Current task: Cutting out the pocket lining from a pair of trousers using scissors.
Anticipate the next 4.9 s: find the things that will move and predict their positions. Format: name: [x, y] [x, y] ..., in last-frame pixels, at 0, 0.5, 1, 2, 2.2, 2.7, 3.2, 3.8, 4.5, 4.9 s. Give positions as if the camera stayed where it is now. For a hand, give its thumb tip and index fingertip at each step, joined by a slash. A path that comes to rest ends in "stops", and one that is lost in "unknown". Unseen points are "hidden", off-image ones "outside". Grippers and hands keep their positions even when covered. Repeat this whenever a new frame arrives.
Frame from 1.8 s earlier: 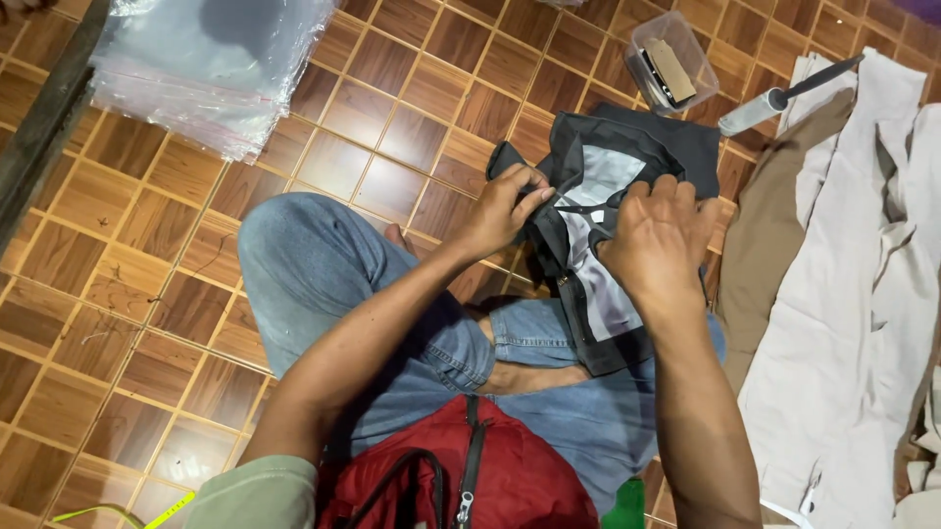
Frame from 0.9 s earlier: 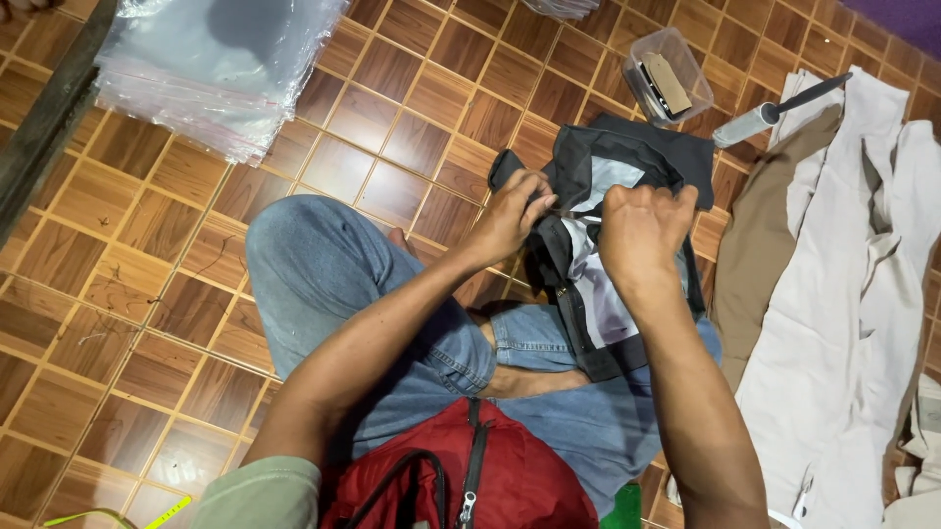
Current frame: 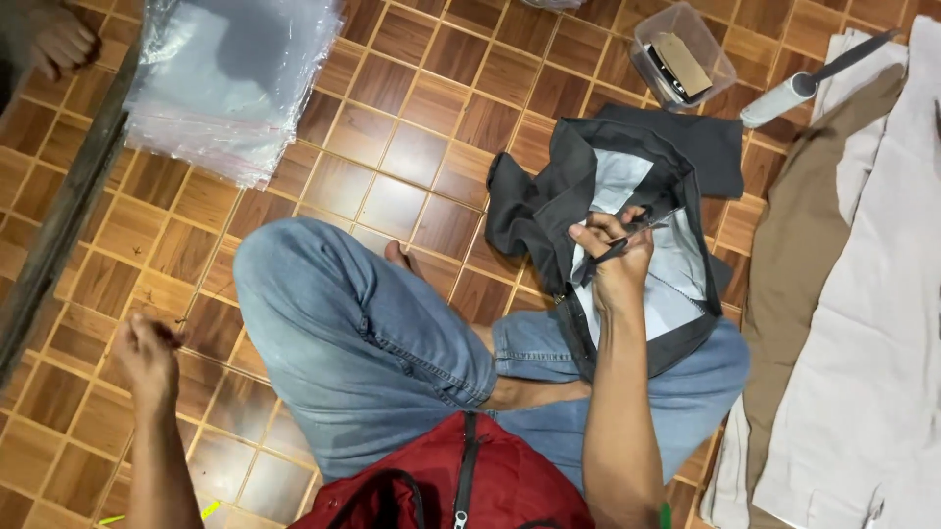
black-handled scissors: [623, 241] [641, 245] [627, 237] [605, 230] [604, 228] [630, 231] [634, 232] [626, 242] [621, 241] [629, 244]
left hand: [135, 314]/[156, 331] [193, 261]/[189, 280] [554, 222]/[550, 220] [543, 220]/[542, 213] [533, 192]/[541, 205] [545, 223]/[552, 210] [547, 229]/[551, 206] [554, 239]/[555, 210] [560, 250]/[556, 194] [561, 252]/[553, 192]
right hand: [579, 235]/[624, 218] [598, 232]/[643, 222] [571, 224]/[623, 222] [549, 226]/[600, 215] [550, 221]/[600, 211] [563, 226]/[616, 214] [587, 216]/[627, 214] [563, 215]/[618, 216] [555, 224]/[612, 224] [579, 218]/[624, 219]

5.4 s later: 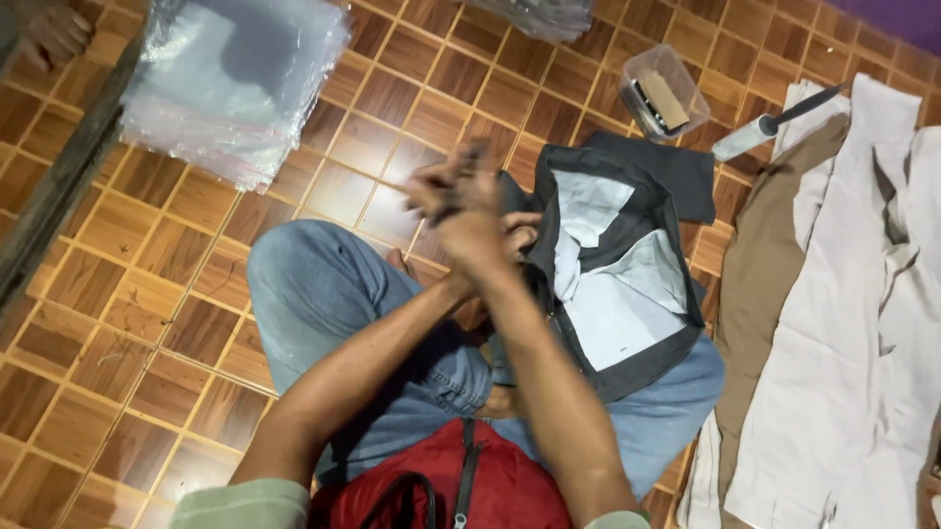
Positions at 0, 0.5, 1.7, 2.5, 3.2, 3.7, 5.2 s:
dark grey trousers with white pocket lining: [617, 257] [610, 254] [610, 253] [611, 253] [609, 254] [607, 253] [596, 246]
black-handled scissors: [456, 188] [103, 362] [593, 250] [604, 250] [600, 248] [605, 252] [591, 267]
left hand: [521, 251]/[528, 228] [521, 244]/[532, 221] [542, 253]/[545, 220] [540, 257]/[543, 225] [537, 256]/[534, 209] [531, 245]/[537, 203] [523, 261]/[520, 235]
right hand: [407, 191]/[457, 158] [151, 379]/[135, 320] [549, 222]/[602, 230] [558, 228]/[606, 233] [553, 231]/[552, 236] [569, 231]/[600, 236] [543, 283]/[582, 249]

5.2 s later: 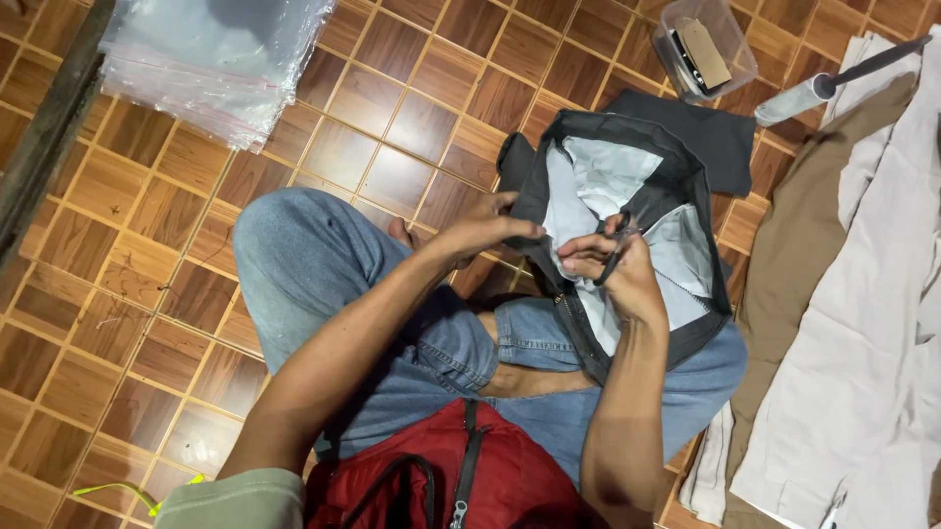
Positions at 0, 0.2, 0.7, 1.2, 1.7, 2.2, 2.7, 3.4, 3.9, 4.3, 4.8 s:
dark grey trousers with white pocket lining: [625, 223] [628, 222] [625, 217] [633, 218] [643, 237] [640, 268] [635, 262] [649, 243] [633, 138] [616, 116] [612, 125]
black-handled scissors: [617, 247] [600, 241] [657, 247] [666, 260] [639, 275] [671, 285] [729, 220] [766, 170] [689, 153] [672, 142] [698, 157]
left hand: [541, 237]/[539, 206] [535, 253]/[540, 219] [528, 212]/[527, 183] [535, 208]/[536, 203] [545, 213]/[555, 184] [554, 259]/[550, 251] [591, 186]/[594, 189] [604, 173]/[590, 168] [575, 136]/[571, 148] [569, 135]/[560, 148] [573, 132]/[564, 121]
right hand: [563, 262]/[609, 225] [552, 254]/[601, 222] [602, 253]/[655, 227] [606, 275]/[661, 244] [592, 267]/[635, 261] [628, 268]/[672, 262] [693, 254]/[717, 213] [703, 210]/[734, 165] [620, 162]/[674, 138] [602, 144]/[605, 151] [637, 161]/[669, 148]

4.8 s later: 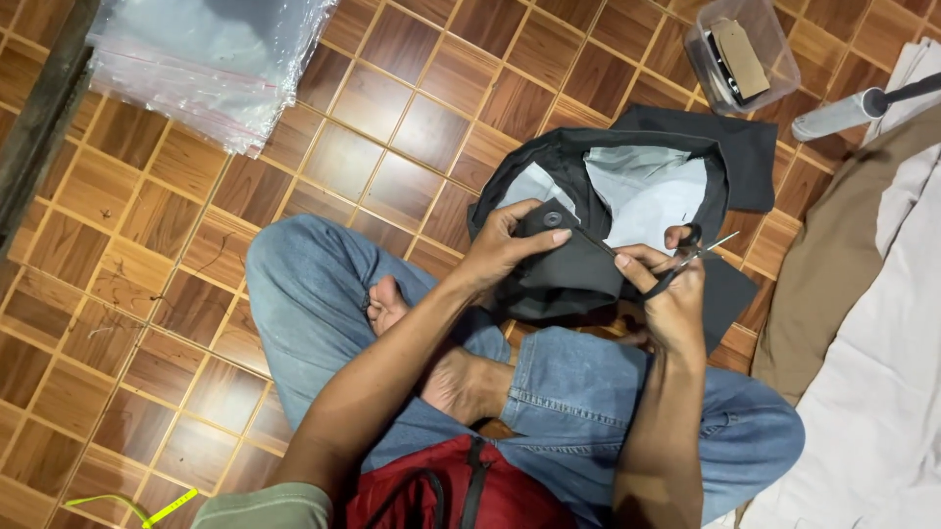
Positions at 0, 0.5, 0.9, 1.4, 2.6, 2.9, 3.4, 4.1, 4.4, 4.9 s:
dark grey trousers with white pocket lining: [606, 228] [600, 231] [588, 229] [581, 241] [551, 235] [603, 228] [576, 269] [591, 265] [586, 257] [572, 256]
black-handled scissors: [685, 259] [690, 261] [653, 284] [650, 353] [701, 257] stops
left hand: [568, 239]/[561, 225] [534, 208]/[550, 214] [489, 228]/[471, 234] [490, 328]/[499, 274] [446, 287]/[460, 285] [506, 265]/[528, 234] [508, 266]/[538, 252] [513, 170]/[521, 180] [496, 166]/[506, 169] [560, 229]/[559, 234]
right hand: [628, 259]/[658, 247] [629, 258]/[674, 246] [587, 303]/[630, 269] [581, 342]/[636, 326] [720, 247]/[723, 250] [709, 288]/[732, 273] [593, 308]/[630, 208] [663, 223]/[672, 214] [665, 204]/[666, 198] [604, 218]/[609, 204]

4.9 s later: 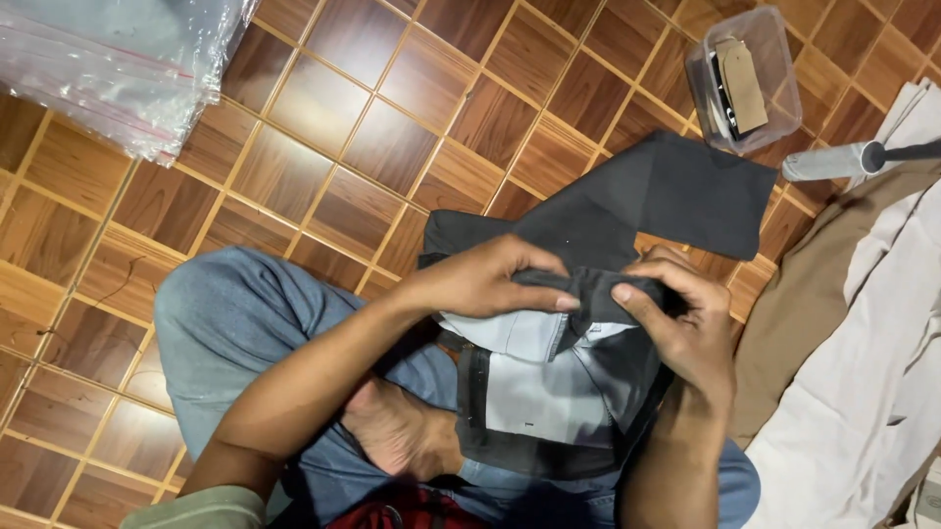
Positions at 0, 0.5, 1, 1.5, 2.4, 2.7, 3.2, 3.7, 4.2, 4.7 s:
dark grey trousers with white pocket lining: [573, 331] [573, 327] [577, 331] [575, 332] [575, 309] [571, 309] [571, 312] [564, 311] [560, 309] [554, 309]
black-handled scissors: [700, 320] [700, 320] [700, 320] [700, 320] [713, 314] [716, 317] [796, 317] [629, 252] [637, 249] [619, 259]
left hand: [565, 303]/[561, 303] [557, 238]/[574, 217] [568, 252]/[581, 235] [567, 270]/[574, 256] [555, 201]/[558, 195] [557, 201]/[560, 195] [555, 214]/[545, 211] [556, 219]/[565, 206] [548, 218]/[552, 213] [557, 202]/[555, 204]
right hand: [614, 286]/[621, 271] [575, 286]/[591, 256] [608, 264]/[603, 261] [588, 257]/[591, 254] [676, 333]/[717, 305] [689, 335]/[723, 312] [750, 305]/[796, 307] [613, 282]/[664, 262] [643, 284]/[674, 261] [603, 297]/[664, 282]

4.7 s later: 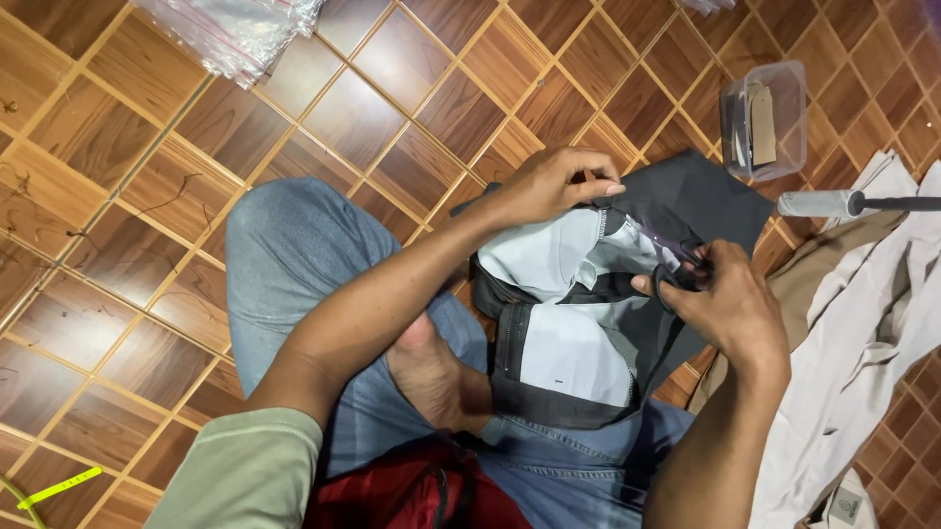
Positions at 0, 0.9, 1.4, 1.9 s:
black-handled scissors: [669, 254] [650, 241] [644, 239] [665, 237]
right hand: [638, 289]/[694, 284] [627, 285]/[691, 264] [624, 280]/[690, 268] [657, 275]/[706, 261]

